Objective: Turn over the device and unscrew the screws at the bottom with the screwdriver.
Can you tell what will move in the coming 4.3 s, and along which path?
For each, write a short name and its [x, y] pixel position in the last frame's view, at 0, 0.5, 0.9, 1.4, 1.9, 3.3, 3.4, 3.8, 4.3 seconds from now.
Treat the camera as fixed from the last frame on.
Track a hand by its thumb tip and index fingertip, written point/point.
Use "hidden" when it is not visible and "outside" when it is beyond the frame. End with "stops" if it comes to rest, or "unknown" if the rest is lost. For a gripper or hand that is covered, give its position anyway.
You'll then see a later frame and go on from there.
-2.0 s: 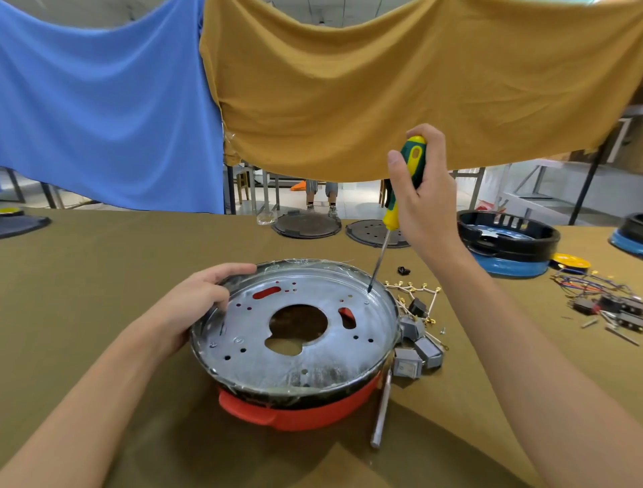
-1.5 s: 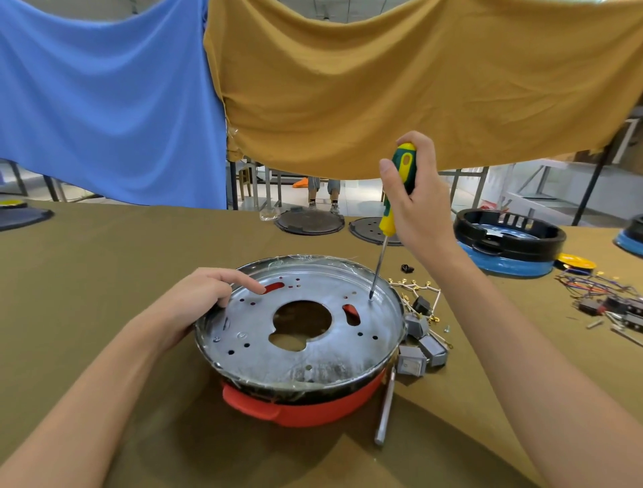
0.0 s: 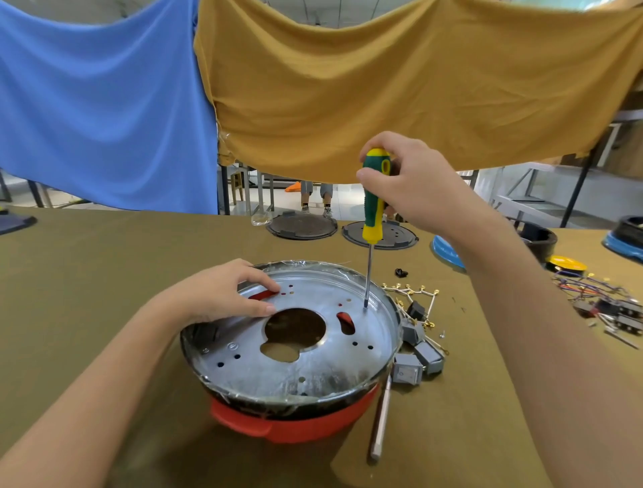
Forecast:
right hand: [357, 166]/[360, 163] [371, 180]/[359, 165] [359, 172]/[368, 150] [347, 168]/[360, 153] [350, 167]/[370, 150] [376, 168]/[375, 138] [374, 168]/[376, 145] [366, 168]/[368, 139] [360, 161]/[372, 136]

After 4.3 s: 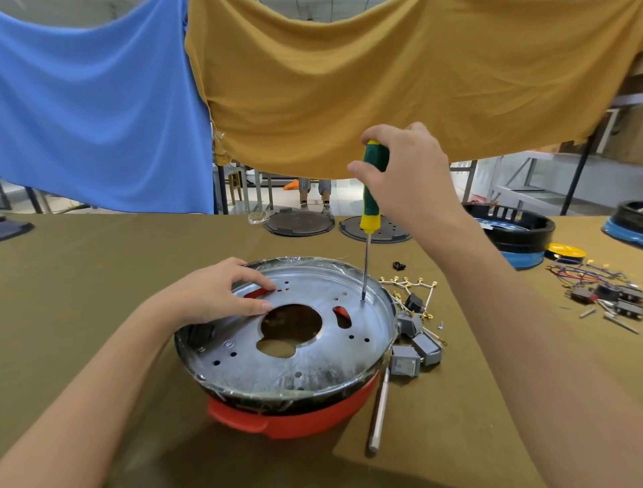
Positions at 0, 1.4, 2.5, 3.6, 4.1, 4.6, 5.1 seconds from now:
right hand: [351, 154]/[362, 128] [362, 160]/[366, 140] [344, 152]/[356, 142] [340, 158]/[361, 134] [346, 155]/[364, 146] [366, 153]/[371, 140] [371, 146]/[369, 132]

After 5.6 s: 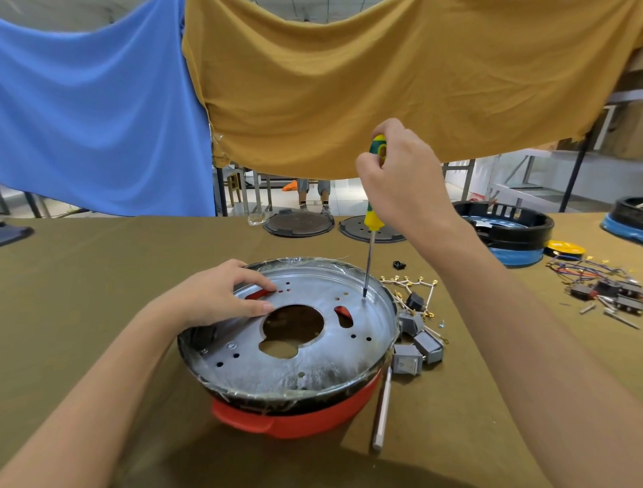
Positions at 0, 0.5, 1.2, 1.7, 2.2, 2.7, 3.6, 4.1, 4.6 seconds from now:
right hand: [372, 151]/[371, 139] [372, 151]/[369, 140] [349, 149]/[358, 134] [353, 150]/[364, 133] [346, 150]/[360, 132] [352, 150]/[361, 132] [347, 150]/[357, 132] [351, 150]/[360, 132] [361, 149]/[360, 131]

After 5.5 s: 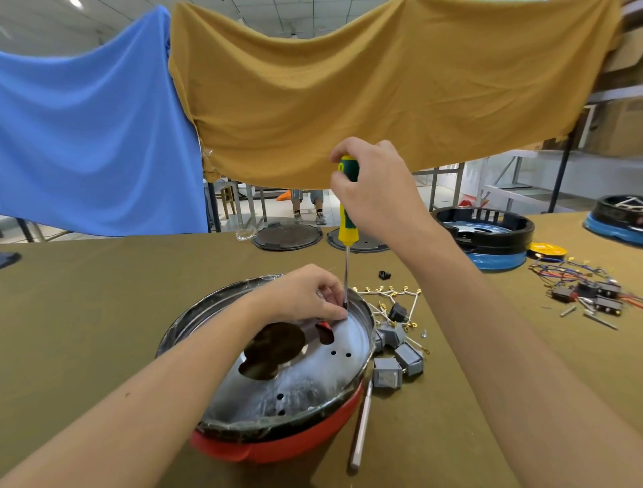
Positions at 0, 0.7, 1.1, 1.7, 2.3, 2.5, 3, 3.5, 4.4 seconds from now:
green and yellow screwdriver: [349, 218] [344, 220] [344, 215] [354, 203] [365, 219] [372, 258] [372, 269] [390, 267] [428, 283]
small metal screw: [345, 311] [344, 312] [345, 306] [304, 287] [263, 294] [270, 293] [311, 294] [346, 296] hidden
left hand: [349, 313]/[344, 309] [342, 314]/[346, 311] [346, 305]/[341, 314] [305, 291]/[305, 293] [263, 294]/[264, 298] [266, 293]/[274, 292] [307, 291]/[312, 300] [343, 293]/[344, 310] [332, 375]/[334, 323]
right hand: [338, 166]/[330, 152] [326, 172]/[328, 151] [341, 167]/[328, 146] [368, 148]/[370, 139] [399, 186]/[404, 179] [406, 238]/[408, 247] [391, 276]/[389, 270] [349, 302]/[365, 293] [421, 335]/[431, 308]

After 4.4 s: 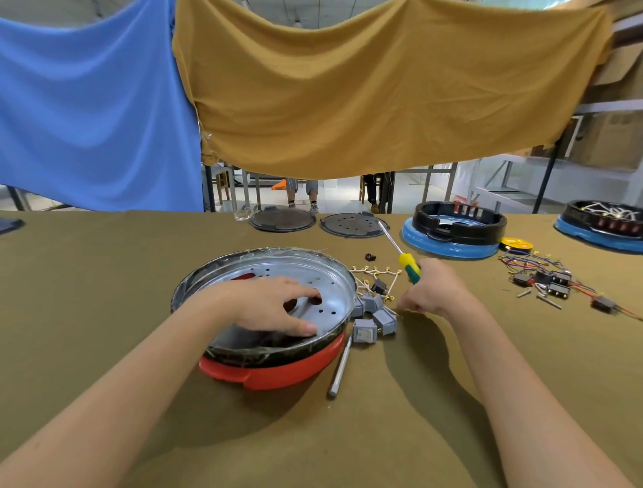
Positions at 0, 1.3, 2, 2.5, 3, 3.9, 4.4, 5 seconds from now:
green and yellow screwdriver: [407, 262] [363, 266] [373, 262] [368, 262] [370, 261] [362, 247] [356, 199] [339, 202]
round red appliance with metal plate: [264, 316] [257, 285] [266, 298] [261, 312] stops
left hand: [319, 327]/[323, 289] [187, 278]/[195, 272] [190, 276]/[197, 285] [194, 286]/[197, 289] [200, 287]/[201, 293] [187, 286]/[206, 278] [188, 283]/[212, 255] [190, 284]/[217, 257]
right hand: [398, 305]/[408, 284] [330, 267]/[332, 268] [343, 275]/[351, 270] [341, 275]/[348, 274] [345, 269]/[354, 276] [376, 223]/[389, 218] [358, 159]/[369, 144] [328, 164]/[335, 148]

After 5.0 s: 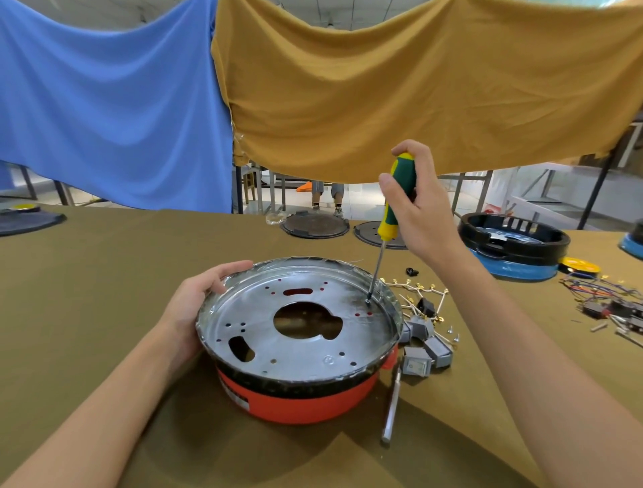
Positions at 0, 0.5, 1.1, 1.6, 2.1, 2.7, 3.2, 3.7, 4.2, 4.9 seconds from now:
green and yellow screwdriver: [393, 214] [384, 212] [377, 211] [384, 214] [385, 213] [382, 212] stops
left hand: [226, 296]/[254, 267] [225, 296]/[254, 270] [333, 311]/[346, 281] [312, 349]/[354, 302] [312, 357]/[362, 299] [311, 359]/[365, 301] [321, 365]/[369, 299] stops
right hand: [385, 172]/[392, 153] [363, 164]/[384, 159] [356, 169]/[363, 154] [374, 179]/[370, 146] [368, 172]/[376, 143] [370, 173]/[374, 142] [368, 168]/[374, 141] [360, 169]/[368, 142] [354, 170]/[361, 145] [373, 170]/[370, 146]

